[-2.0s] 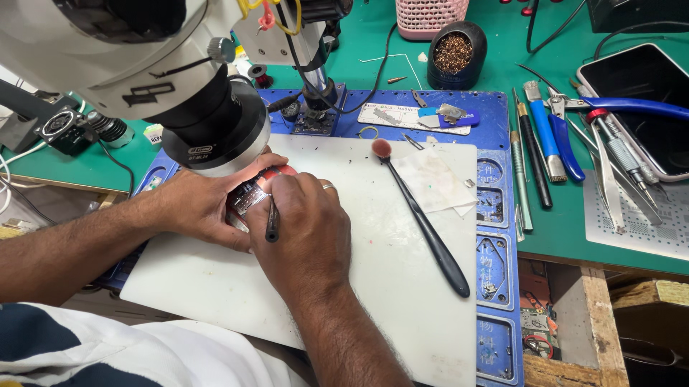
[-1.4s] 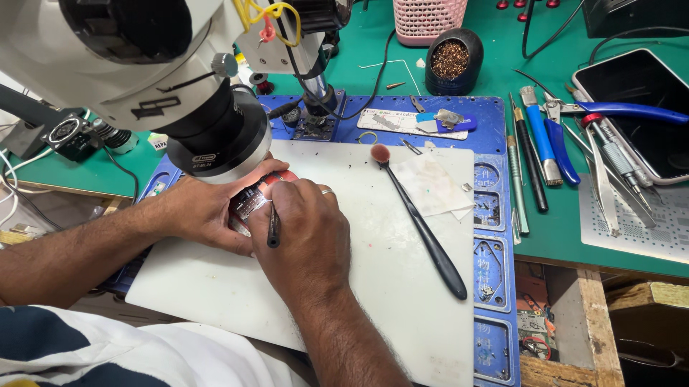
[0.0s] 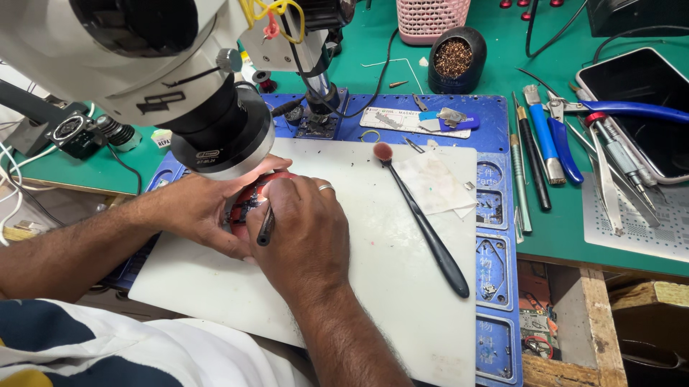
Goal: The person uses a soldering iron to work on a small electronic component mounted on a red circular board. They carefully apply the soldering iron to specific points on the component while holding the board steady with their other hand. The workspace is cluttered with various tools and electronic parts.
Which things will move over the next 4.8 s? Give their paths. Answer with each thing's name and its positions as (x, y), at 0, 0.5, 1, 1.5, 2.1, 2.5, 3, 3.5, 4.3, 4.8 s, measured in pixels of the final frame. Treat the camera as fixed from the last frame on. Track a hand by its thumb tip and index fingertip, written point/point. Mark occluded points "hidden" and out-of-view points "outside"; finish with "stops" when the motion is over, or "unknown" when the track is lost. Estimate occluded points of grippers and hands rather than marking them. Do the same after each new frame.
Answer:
left hand: (247, 260)/(279, 154) (247, 261)/(281, 155) (256, 264)/(285, 165) (255, 262)/(284, 168) (257, 259)/(282, 160) (257, 258)/(283, 161) (259, 259)/(286, 162) (261, 260)/(288, 164) (269, 258)/(285, 176) (267, 256)/(287, 179)
right hand: (261, 208)/(274, 200) (264, 206)/(275, 199) (266, 207)/(278, 199) (267, 205)/(279, 196) (268, 203)/(280, 196) (268, 205)/(280, 197) (271, 204)/(280, 197) stops

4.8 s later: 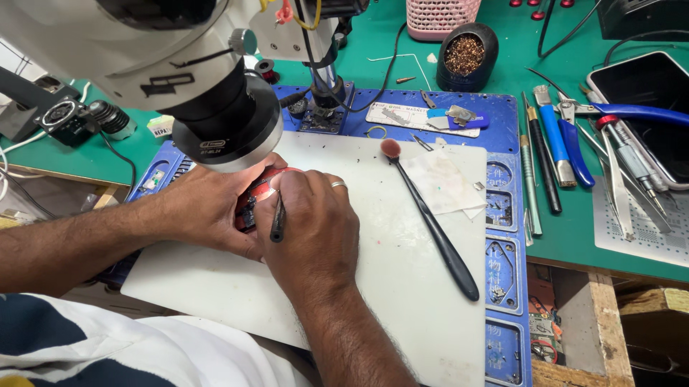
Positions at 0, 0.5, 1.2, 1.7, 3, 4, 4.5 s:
left hand: (264, 254)/(286, 174) (263, 259)/(293, 169) (254, 260)/(292, 149) (254, 260)/(292, 149) (252, 261)/(292, 154) (253, 267)/(289, 151) (252, 256)/(288, 152)

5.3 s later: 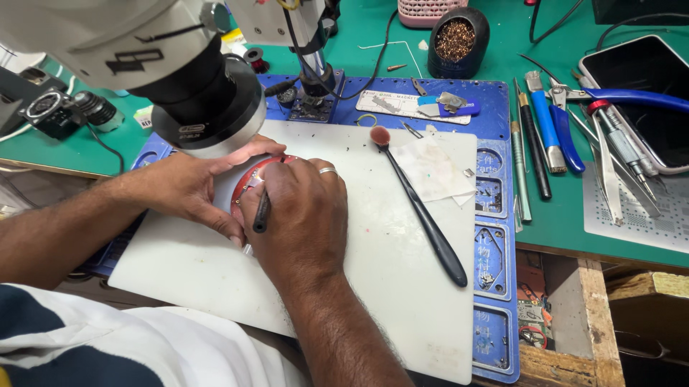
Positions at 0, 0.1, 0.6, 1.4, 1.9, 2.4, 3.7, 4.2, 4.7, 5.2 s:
left hand: (244, 248)/(278, 140) (244, 246)/(277, 140) (243, 246)/(275, 142) (241, 246)/(276, 139) (243, 247)/(276, 140) (256, 241)/(280, 143) stops

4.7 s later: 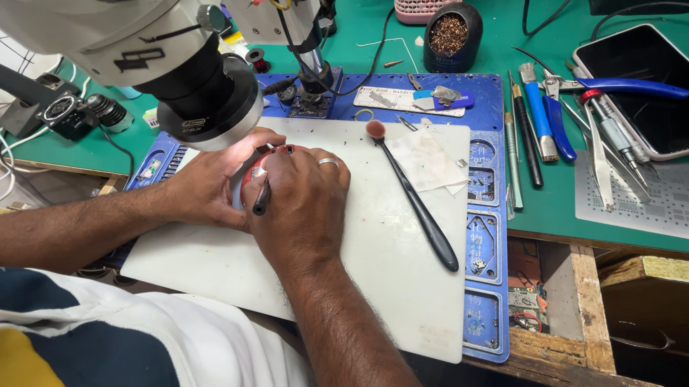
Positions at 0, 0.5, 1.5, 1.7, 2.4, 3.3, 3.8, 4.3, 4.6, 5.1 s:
black precision knife with brass collar: (263, 192) (260, 194) (266, 190) (264, 189) (263, 189) (263, 187) (265, 186) (266, 188) (265, 191) (294, 175)
right hand: (262, 173)/(273, 168) (259, 175)/(270, 171) (261, 174)/(271, 172) (261, 174)/(272, 173) (261, 175)/(272, 174) (259, 174)/(270, 177) (262, 173)/(270, 176) (262, 170)/(272, 170) (261, 173)/(270, 172) (284, 158)/(289, 151)

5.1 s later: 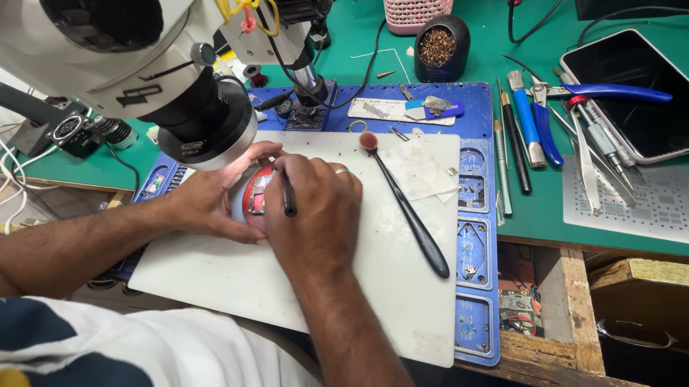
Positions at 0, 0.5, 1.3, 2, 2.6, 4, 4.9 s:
black precision knife with brass collar: (286, 190) (315, 187) (359, 182) stops
black-handled oval brush: (405, 206) (405, 206) (402, 204) (384, 166) (349, 198) (332, 176) (320, 213)
left hand: (258, 243)/(273, 148) (205, 236)/(244, 144) (113, 131)/(72, 85) (107, 77)/(102, 54) (148, 201)/(151, 164) (114, 130)/(100, 103) (170, 167)/(167, 140)
right hand: (277, 174)/(281, 167) (334, 193)/(333, 168) (364, 167)/(370, 156) (385, 178)/(393, 160) (327, 193)/(324, 188) (290, 198)/(298, 186) (268, 226)/(292, 211)

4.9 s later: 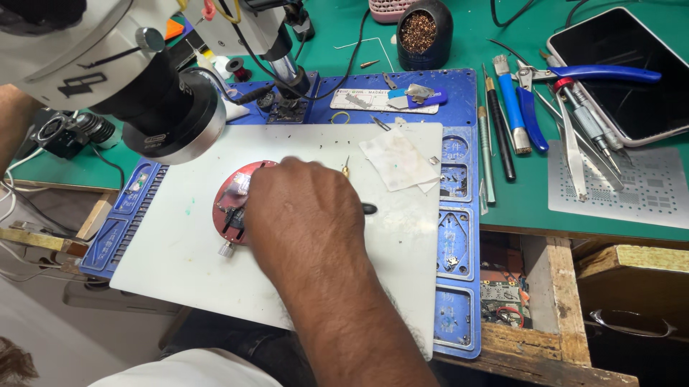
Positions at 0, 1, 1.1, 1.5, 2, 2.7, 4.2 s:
red circular holder with circuit board: (243, 203) (243, 203) (243, 203) (255, 197) (237, 193) (238, 194) (209, 207)
black-handled oval brush: (301, 212) (288, 203) (294, 210) (311, 191) (345, 194) (318, 153) (390, 165)
left hand: (159, 168)/(155, 141) (167, 213)/(177, 139) (191, 252)/(199, 160) (257, 267)/(233, 143) (203, 248)/(229, 139) (216, 242)/(247, 142) (175, 214)/(182, 180)
right hand: (254, 226)/(279, 210) (258, 209)/(269, 207) (260, 218)/(272, 212) (300, 189)/(304, 190) (326, 186)/(326, 179) (278, 169)/(279, 166) (212, 222)/(230, 184)

